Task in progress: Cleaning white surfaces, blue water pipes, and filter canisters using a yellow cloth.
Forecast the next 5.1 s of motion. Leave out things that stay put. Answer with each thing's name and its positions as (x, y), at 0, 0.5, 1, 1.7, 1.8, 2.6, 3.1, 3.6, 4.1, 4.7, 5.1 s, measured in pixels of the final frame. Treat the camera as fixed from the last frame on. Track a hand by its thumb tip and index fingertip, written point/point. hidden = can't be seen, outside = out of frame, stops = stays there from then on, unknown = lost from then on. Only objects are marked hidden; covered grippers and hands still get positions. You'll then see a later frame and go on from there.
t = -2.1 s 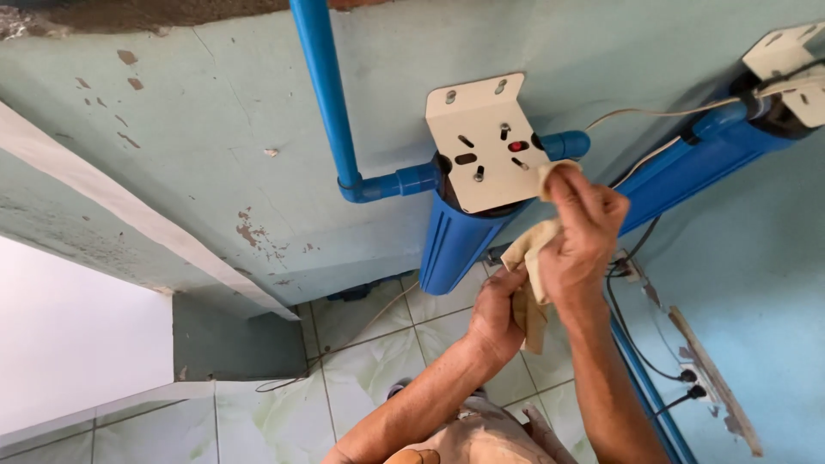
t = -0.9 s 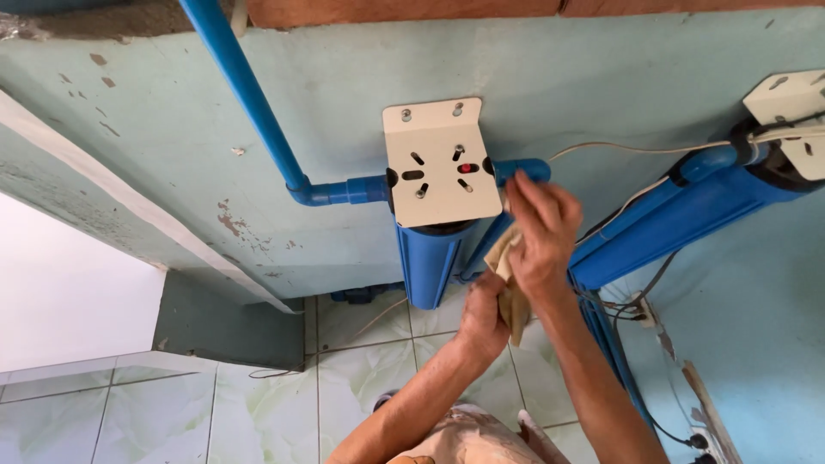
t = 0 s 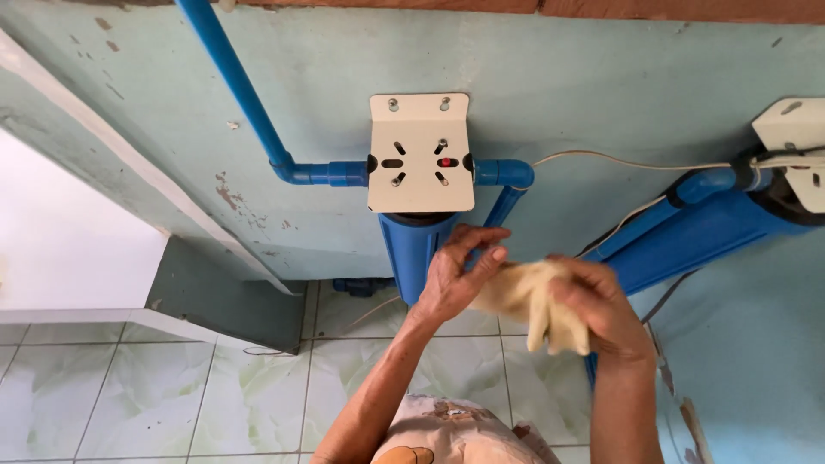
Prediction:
yellow cloth: (535, 302) (532, 175) (505, 186) (526, 193) (525, 192) (502, 237) (505, 228) (508, 227) (498, 250) (525, 204) (493, 239)
left hand: (502, 249)/(502, 234) (485, 229)/(494, 216) (488, 220)/(499, 219) (504, 253)/(510, 243) (499, 256)/(505, 248) (486, 275)/(490, 270) (504, 268)/(501, 255) (506, 265)/(504, 253) (472, 265)/(474, 261) (502, 210)/(494, 186) (484, 249)/(478, 232)
right hand: (557, 286)/(546, 267) (491, 195)/(509, 148) (491, 146)/(501, 147) (516, 204)/(522, 176) (515, 212)/(515, 193) (505, 232)/(516, 214) (522, 198)/(509, 199) (531, 185)/(515, 184) (525, 230)/(521, 235) (515, 208)/(537, 180) (496, 244)/(503, 226)

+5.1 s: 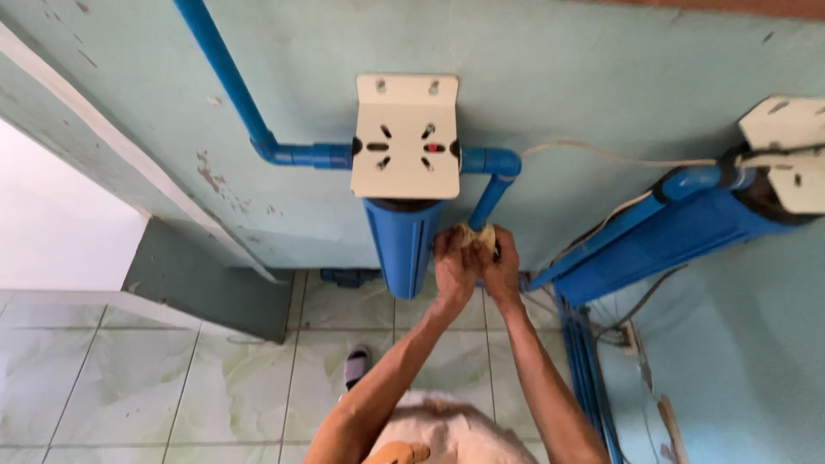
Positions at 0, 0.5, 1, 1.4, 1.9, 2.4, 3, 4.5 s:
yellow cloth: (478, 238) (499, 213) (479, 293) (407, 331) (260, 290) (208, 173) (224, 41) outside
left hand: (469, 248)/(463, 231) (484, 224)/(477, 205) (454, 295)/(453, 279) (379, 309)/(380, 298) (240, 230)/(239, 220) (53, 197)/(160, 143) (223, 145)/(227, 145) outside
right hand: (481, 244)/(489, 226) (502, 216)/(512, 202) (493, 281)/(492, 271) (448, 329)/(453, 335) (291, 294)/(302, 295) (220, 191)/(262, 130) (170, 30)/(190, 3) outside

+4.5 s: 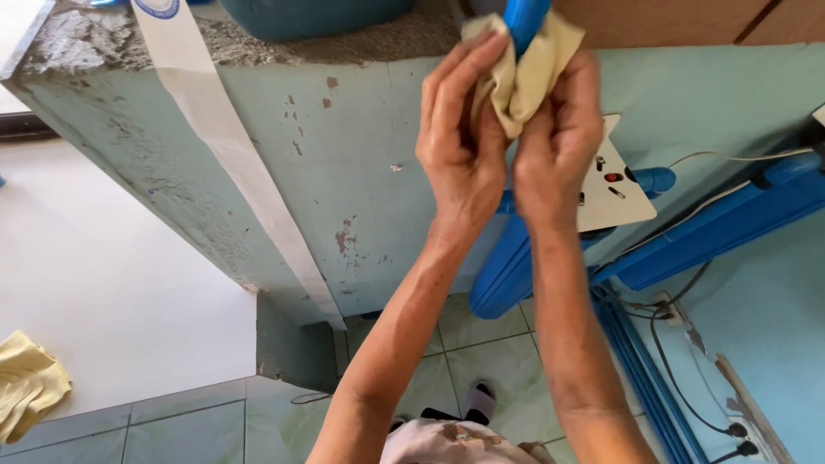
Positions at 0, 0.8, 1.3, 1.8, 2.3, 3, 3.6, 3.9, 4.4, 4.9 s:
yellow cloth: (526, 71) (497, 137) (488, 249) (510, 225) (509, 200) (505, 199) (495, 225) (489, 224) (496, 208) (476, 249)
left hand: (487, 90)/(493, 57) (466, 133)/(458, 104) (420, 260)/(422, 252) (451, 222)/(447, 206) (441, 213)/(456, 182) (439, 212)/(438, 177) (445, 240)/(441, 229) (438, 219)/(429, 202) (453, 206)/(458, 194) (433, 248)/(429, 233)
right hand: (537, 84)/(538, 62) (497, 141)/(500, 126) (501, 289)/(503, 278) (512, 251)/(529, 227) (482, 219)/(474, 205) (465, 214)/(490, 177) (458, 233)/(466, 228) (472, 232)/(499, 215) (469, 209)/(480, 205) (464, 270)/(477, 243)

